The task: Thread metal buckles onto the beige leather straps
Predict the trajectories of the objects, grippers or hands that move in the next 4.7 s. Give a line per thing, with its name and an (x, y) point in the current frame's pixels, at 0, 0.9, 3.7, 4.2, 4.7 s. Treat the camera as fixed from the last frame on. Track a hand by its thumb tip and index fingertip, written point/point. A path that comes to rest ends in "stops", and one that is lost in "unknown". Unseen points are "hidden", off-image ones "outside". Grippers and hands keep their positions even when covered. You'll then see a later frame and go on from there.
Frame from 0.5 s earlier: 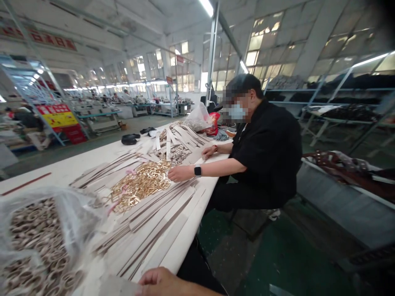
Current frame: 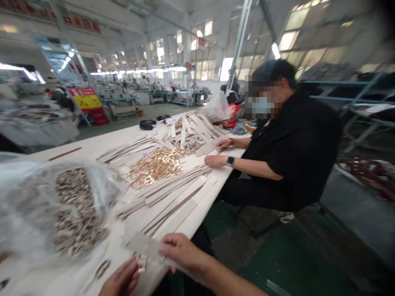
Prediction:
beige leather strap: (157, 251) (168, 261) (168, 283) (164, 275) (166, 279)
gold metal buckle: hidden (163, 262) hidden (149, 279) (158, 272)
right hand: (161, 250)/(162, 253) (165, 266)/(168, 265) (161, 289)/(168, 294) (161, 270)/(168, 277) (161, 274)/(168, 283)

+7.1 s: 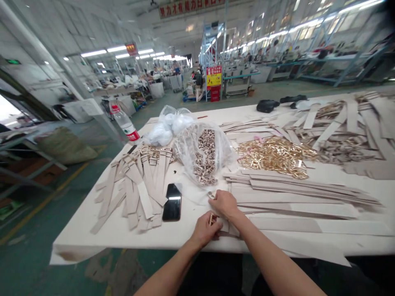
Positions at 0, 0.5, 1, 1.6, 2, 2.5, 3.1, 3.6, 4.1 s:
beige leather strap: (281, 243) (279, 240) (303, 225) (301, 227) (304, 226) (311, 234) (266, 240) outside outside
gold metal buckle: (212, 220) (210, 217) (213, 215) (216, 220) (218, 223) (227, 225) (241, 230) (256, 283) (253, 283)
small beige keeper loop: (210, 195) (217, 197) (227, 218) (229, 225) (229, 227) (237, 227) (249, 231) (263, 292) (261, 290)
left hand: (223, 224)/(218, 222) (221, 220)/(216, 219) (224, 217)/(221, 211) (228, 225)/(226, 221) (229, 229)/(228, 226) (231, 224)/(230, 225) (246, 224)/(247, 222) (262, 283)/(270, 290) outside/(266, 283)
right hand: (213, 198)/(217, 198) (217, 199)/(219, 202) (229, 224)/(230, 226) (232, 229)/(232, 230) (232, 229)/(235, 232) (229, 228)/(230, 221) (270, 256)/(265, 234) (255, 295)/(251, 278) outside/(252, 281)

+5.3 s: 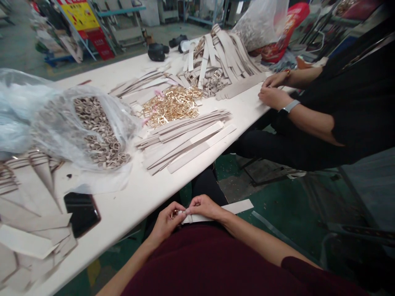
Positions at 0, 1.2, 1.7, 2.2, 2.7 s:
beige leather strap: (216, 212) (221, 214) (207, 206) (169, 203) (168, 213)
gold metal buckle: (179, 215) (174, 221) (168, 213) (130, 212) (123, 231)
small beige keeper loop: (189, 217) (182, 218) (174, 211) (143, 209) (140, 222)
left hand: (186, 214)/(184, 214) (182, 225)/(185, 213) (167, 218)/(171, 213) (137, 216)/(139, 215) (125, 232)/(129, 226)
right hand: (186, 213)/(190, 213) (184, 215)/(189, 215) (189, 210)/(190, 214) (187, 198)/(183, 197) (191, 211)/(179, 200)

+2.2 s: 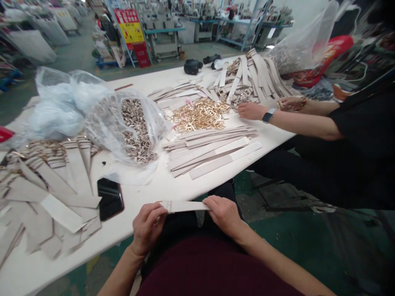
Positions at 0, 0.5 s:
beige leather strap: (193, 206) (190, 216)
gold metal buckle: (158, 206) (149, 223)
small beige keeper loop: (169, 206) (163, 219)
left hand: (163, 212)/(167, 212) (151, 224)/(155, 219)
right hand: (210, 206)/(206, 204) (210, 220)/(200, 206)

